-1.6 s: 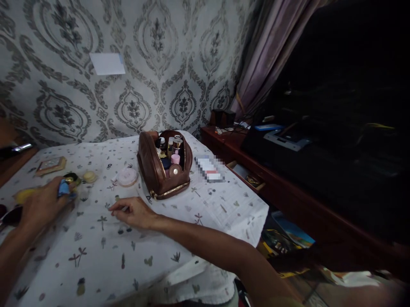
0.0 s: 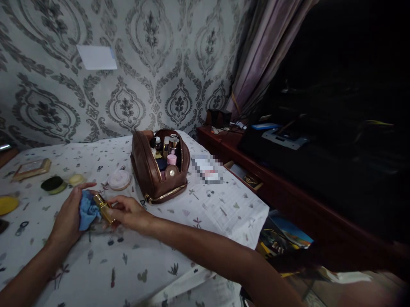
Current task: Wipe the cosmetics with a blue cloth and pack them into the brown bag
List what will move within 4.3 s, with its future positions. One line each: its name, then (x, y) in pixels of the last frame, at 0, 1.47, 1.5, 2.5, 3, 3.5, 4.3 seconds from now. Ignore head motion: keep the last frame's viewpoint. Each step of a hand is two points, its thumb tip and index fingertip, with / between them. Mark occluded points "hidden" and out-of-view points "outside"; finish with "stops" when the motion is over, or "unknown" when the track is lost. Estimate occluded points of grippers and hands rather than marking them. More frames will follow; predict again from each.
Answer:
blue cloth: (88, 211) (90, 220) (90, 221) (93, 219) (93, 220) (97, 211) (96, 207)
gold cosmetic tube: (104, 208) (105, 211) (106, 208) (110, 204) (109, 211) (113, 204) (119, 188)
left hand: (84, 184)/(95, 185) (99, 194)/(103, 198) (100, 194)/(103, 199) (99, 193)/(102, 197) (103, 195)/(103, 200) (112, 191)/(108, 199) (113, 176)/(109, 183)
right hand: (99, 211)/(100, 206) (99, 213)/(105, 212) (100, 216)/(106, 211) (97, 213)/(110, 202) (105, 199)/(103, 214) (100, 212)/(110, 205) (108, 196)/(117, 189)

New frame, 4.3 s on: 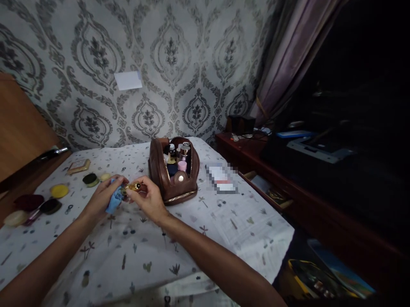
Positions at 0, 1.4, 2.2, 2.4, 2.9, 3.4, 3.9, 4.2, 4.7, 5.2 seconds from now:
blue cloth: (115, 200) (154, 183) (156, 179) (155, 179) (154, 180) (154, 180) (135, 184) (126, 185) (91, 190) (59, 195)
gold cosmetic tube: (133, 187) (179, 169) (169, 156) (168, 156) (166, 158) (164, 159) hidden hidden hidden hidden
left hand: (129, 176)/(127, 182) (152, 171)/(159, 161) (152, 173)/(160, 161) (153, 172)/(161, 161) (152, 172)/(161, 161) (153, 172)/(161, 161) (154, 174)/(161, 159) (129, 185)/(133, 175) (57, 185)/(60, 180) (48, 183)/(57, 177)
right hand: (124, 191)/(131, 187) (183, 170)/(184, 164) (167, 157)/(167, 158) (163, 162)/(166, 165) (168, 162)/(163, 166) (168, 156)/(167, 160) (143, 212)/(149, 214) (131, 215)/(129, 219) (109, 221)/(107, 225) (110, 221)/(110, 226)

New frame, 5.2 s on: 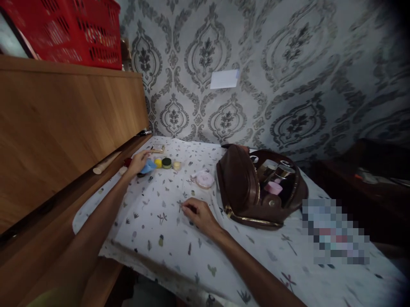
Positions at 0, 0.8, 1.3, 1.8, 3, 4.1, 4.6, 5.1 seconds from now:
blue cloth: (147, 166) (152, 178) (156, 186) (169, 192) (201, 192) (194, 191) (197, 198) (196, 199)
dark red lip gloss with silver cap: hidden (143, 162) (167, 178) (179, 177) (207, 196) (202, 194) (205, 197) (208, 196)
left hand: (145, 156)/(149, 153) (142, 167)/(140, 165) (165, 171)/(163, 175) (186, 178)/(183, 175) (205, 189)/(202, 182) (193, 185)/(201, 185) (195, 192)/(205, 194) (197, 200)/(204, 205)
right hand: (184, 207)/(182, 211) (185, 209)/(182, 212) (186, 209)/(183, 212) (190, 199)/(188, 194) (207, 188)/(205, 190) (200, 190)/(199, 181) (206, 187)/(201, 182) (206, 187)/(204, 183)

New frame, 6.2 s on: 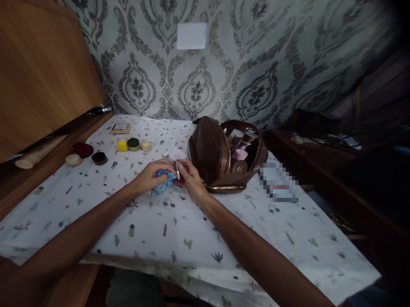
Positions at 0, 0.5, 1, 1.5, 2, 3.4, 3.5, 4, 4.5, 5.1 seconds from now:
blue cloth: (164, 181) (166, 189) (161, 173) (167, 177) (174, 191) (169, 176) (174, 185) (168, 174) (174, 190) (166, 175)
dark red lip gloss with silver cap: (179, 172) (179, 173) (178, 175) (178, 168) (181, 167) (183, 173) (183, 170) (182, 173) (187, 169) (177, 167)
left hand: (168, 175)/(176, 176) (171, 185)/(179, 187) (166, 166)/(169, 163) (170, 171)/(177, 169) (176, 184)/(184, 184) (172, 173)/(176, 168) (176, 183)/(183, 180) (171, 169)/(174, 164) (178, 186)/(183, 183) (169, 169)/(174, 169)
right hand: (177, 164)/(177, 161) (178, 164)/(179, 159) (175, 164)/(175, 163) (177, 164)/(176, 161) (181, 159)/(180, 162) (178, 161)/(178, 160) (180, 161)/(179, 160) (179, 161)/(178, 162) (187, 157)/(184, 161) (174, 168)/(175, 169)

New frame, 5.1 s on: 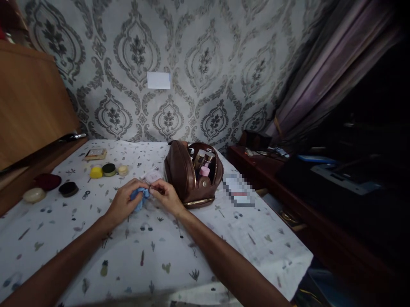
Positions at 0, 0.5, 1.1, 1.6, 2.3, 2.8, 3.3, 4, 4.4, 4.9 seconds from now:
blue cloth: (141, 198) (141, 196) (161, 201) (180, 177) stops
dark red lip gloss with silver cap: (152, 188) (153, 184) (185, 196) (231, 158) (197, 149) (191, 150) (189, 148) (192, 156) hidden hidden
left hand: (143, 191)/(149, 191) (145, 190)/(147, 187) (163, 192)/(168, 185) (179, 180)/(193, 174) (177, 184)/(194, 174) stops
right hand: (148, 190)/(150, 190) (151, 186)/(150, 178) (187, 194)/(188, 184) (232, 159)/(234, 152) (197, 148)/(195, 145) (190, 150)/(187, 148) (190, 146)/(191, 145) (191, 159)/(188, 157) (191, 165)/(186, 166) (190, 165)/(187, 167)

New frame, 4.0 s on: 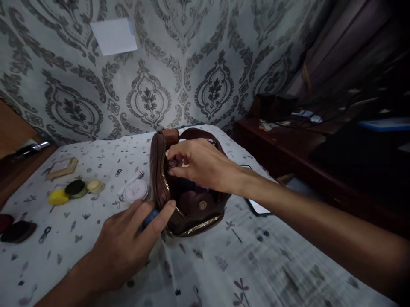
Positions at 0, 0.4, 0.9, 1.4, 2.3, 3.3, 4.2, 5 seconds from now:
blue cloth: (150, 218) (150, 217) (151, 217) (151, 218) (128, 181) (103, 244) (90, 234) (112, 265)
white cosmetic tube: (140, 174) (140, 174) (140, 174) (140, 174) hidden (118, 246) (108, 260) (123, 225)
left hand: (144, 220)/(173, 203) (145, 220)/(173, 203) (146, 219)/(173, 203) (151, 220)/(174, 201) (144, 175)/(136, 176) (111, 222)/(113, 210) (96, 229)/(95, 217) (120, 270)/(129, 252)
right hand: (172, 168)/(168, 164) (177, 175)/(170, 175) (177, 174)/(172, 176) (186, 215)/(185, 220) (199, 235)/(186, 223) (105, 260)/(113, 238) (104, 274)/(111, 240) (119, 243)/(124, 225)

